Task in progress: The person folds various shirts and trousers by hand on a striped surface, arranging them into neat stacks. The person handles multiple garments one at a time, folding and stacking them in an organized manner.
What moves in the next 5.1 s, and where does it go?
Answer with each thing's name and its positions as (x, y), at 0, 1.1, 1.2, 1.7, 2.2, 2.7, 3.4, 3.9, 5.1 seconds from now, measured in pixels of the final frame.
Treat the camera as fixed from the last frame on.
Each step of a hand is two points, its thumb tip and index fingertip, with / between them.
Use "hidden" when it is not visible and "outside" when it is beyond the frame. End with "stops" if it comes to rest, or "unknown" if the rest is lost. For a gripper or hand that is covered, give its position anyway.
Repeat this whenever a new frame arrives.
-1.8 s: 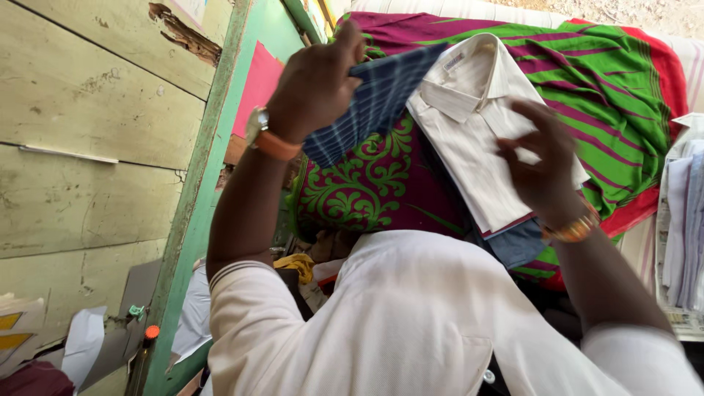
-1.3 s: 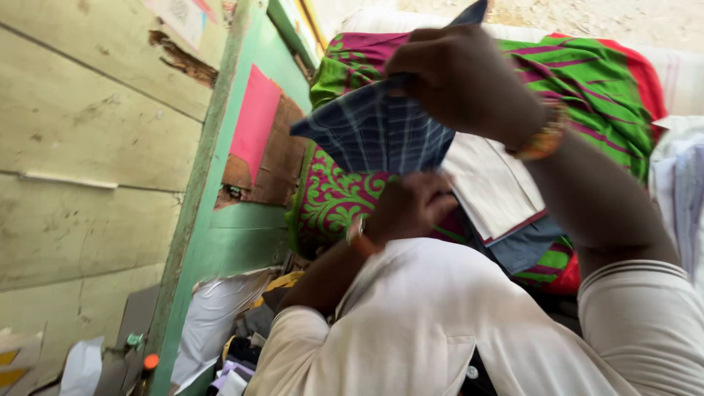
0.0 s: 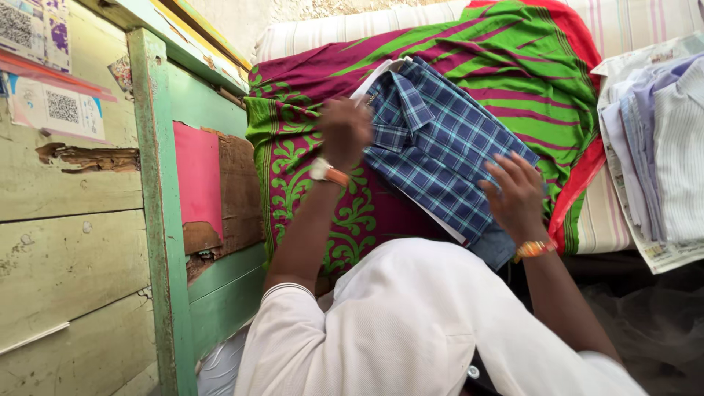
blue plaid folded shirt: (445, 148) (430, 141) (430, 140) (433, 144) (558, 52) (561, 43) hidden hidden hidden
stack of folded clothes with white shirt: (484, 242) (500, 226) (506, 223) (517, 217) (603, 186) (568, 155) (564, 193) hidden hidden
left hand: (364, 109)/(360, 96) (397, 200)/(406, 200) (398, 199)/(406, 196) (418, 191)/(407, 185) (536, 111)/(518, 91) (522, 102)/(480, 95) (420, 342)/(416, 338) outside outside
right hand: (487, 185)/(491, 169) (475, 114)/(476, 123) (470, 117)/(468, 125) (483, 104)/(458, 117) (620, 65)/(596, 50) (602, 60)/(606, 59) (467, 227)/(461, 225) (384, 373)/(378, 375) outside

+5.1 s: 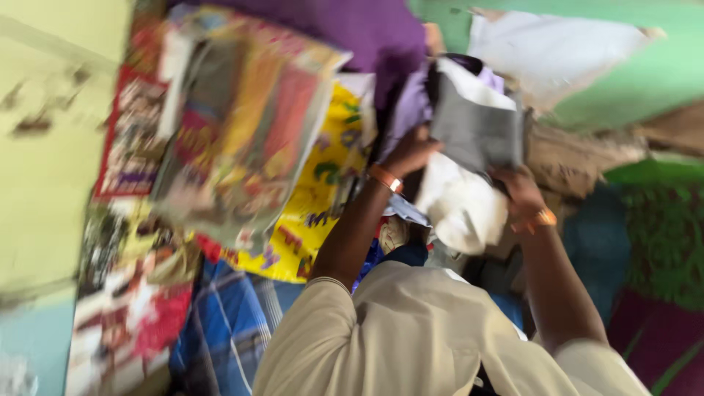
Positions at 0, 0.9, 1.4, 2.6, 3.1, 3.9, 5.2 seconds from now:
grey and white folded garments: (473, 143) (240, 150) (247, 141) stops
stack of folded shirts with lilac shirt on top: (409, 116) (409, 116) (409, 116) (477, 121) (482, 122) (487, 124) (532, 117)
left hand: (436, 146)/(430, 142) (160, 159)/(115, 145) (401, 163)/(388, 146) (383, 150)/(371, 132) (380, 152)/(369, 141) (379, 153)/(366, 141) (432, 168)/(458, 175)
right hand: (492, 172)/(488, 168) (366, 185)/(360, 168) (471, 186)/(475, 184) (428, 172)/(461, 154) (441, 161)/(465, 151) (464, 153)/(474, 162) (513, 181)/(510, 167)

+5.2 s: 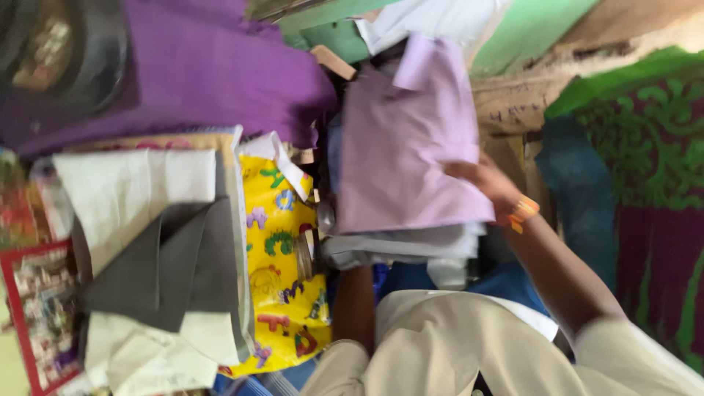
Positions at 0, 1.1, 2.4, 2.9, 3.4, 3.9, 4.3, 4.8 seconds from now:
stack of folded shirts with lilac shirt on top: (409, 148) outside outside outside outside outside (684, 177) (684, 177)
left hand: (377, 186)/(404, 181) outside outside outside/(702, 258) outside (590, 140)/(586, 123) (418, 215)/(413, 206) (384, 185)/(372, 167)
right hand: (451, 174)/(442, 159) outside outside outside outside outside (679, 226)/(685, 217) (437, 171)/(431, 179)

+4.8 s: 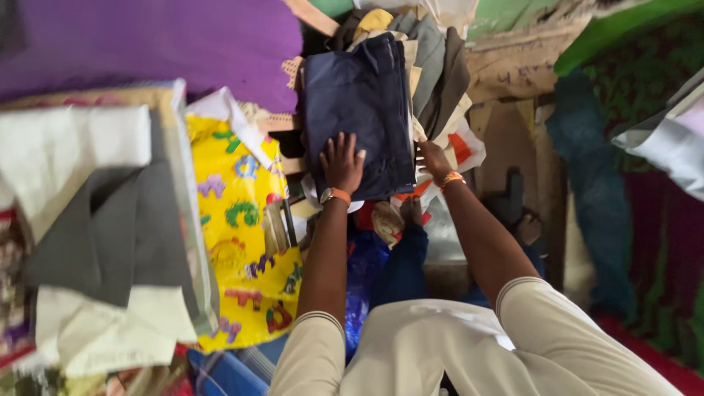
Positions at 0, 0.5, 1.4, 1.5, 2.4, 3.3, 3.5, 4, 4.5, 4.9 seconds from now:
navy folded trousers: (357, 119) (357, 119) (357, 119) (357, 119) (344, 115) (379, 120) (425, 160) outside outside outside
stack of folded trousers with light grey pair: (410, 121) (410, 121) (410, 121) (410, 121) (397, 126) (429, 96) (479, 112) (665, 171) outside outside
left hand: (361, 154)/(348, 135) (347, 159)/(338, 134) (349, 164)/(340, 138) (348, 164)/(339, 138) (340, 168)/(359, 159) (340, 151)/(342, 150) (380, 190)/(376, 169) outside unknown
right hand: (421, 138)/(415, 148) (412, 145)/(412, 144) (408, 120)/(404, 120) (407, 124)/(403, 127) (415, 115)/(390, 134) (416, 131)/(412, 112) (470, 180)/(471, 148) outside outside outside

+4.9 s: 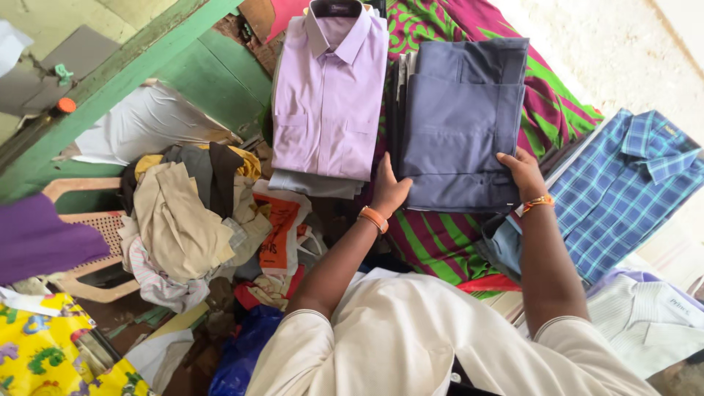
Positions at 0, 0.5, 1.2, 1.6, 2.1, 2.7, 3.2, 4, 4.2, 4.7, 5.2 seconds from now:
navy folded trousers: (462, 126) (460, 125) (492, 111) (577, 126) (592, 209) (608, 221) (606, 220) (606, 220) (606, 220) (606, 220) hidden
stack of folded trousers with light grey pair: (399, 110) (397, 104) (439, 111) (439, 111) (439, 111) (439, 111) (439, 111) hidden hidden hidden hidden
left hand: (409, 175)/(387, 151) (424, 151)/(405, 136) (510, 167)/(499, 144) (498, 138)/(496, 134) (568, 197)/(567, 186) (543, 204)/(563, 182) (538, 386)/(541, 386) outside outside outside outside
right hand: (501, 156)/(499, 150) (497, 144)/(519, 129) (486, 131)/(499, 120) (635, 134)/(639, 100) (621, 266)/(657, 268) (437, 363)/(442, 358) outside outside outside outside outside

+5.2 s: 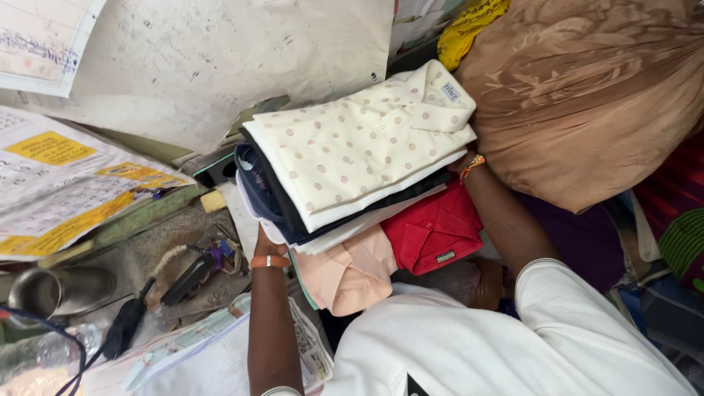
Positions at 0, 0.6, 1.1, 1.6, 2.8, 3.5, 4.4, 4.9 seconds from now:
stack of clothes with cream polka-dot shirt on top: (357, 148) (357, 154) (339, 149) (335, 267) outside outside outside outside
left hand: (271, 203)/(290, 195) (265, 197)/(279, 182) (263, 214)/(276, 198) (350, 242)/(364, 229) outside (687, 256)/(697, 258) (444, 357)/(442, 352) (375, 387)/(373, 373)
right hand: (445, 109)/(434, 106) (449, 103)/(434, 98) (468, 99)/(449, 90) (536, 282)/(508, 259) outside outside (544, 359)/(542, 348) (413, 367)/(407, 358)

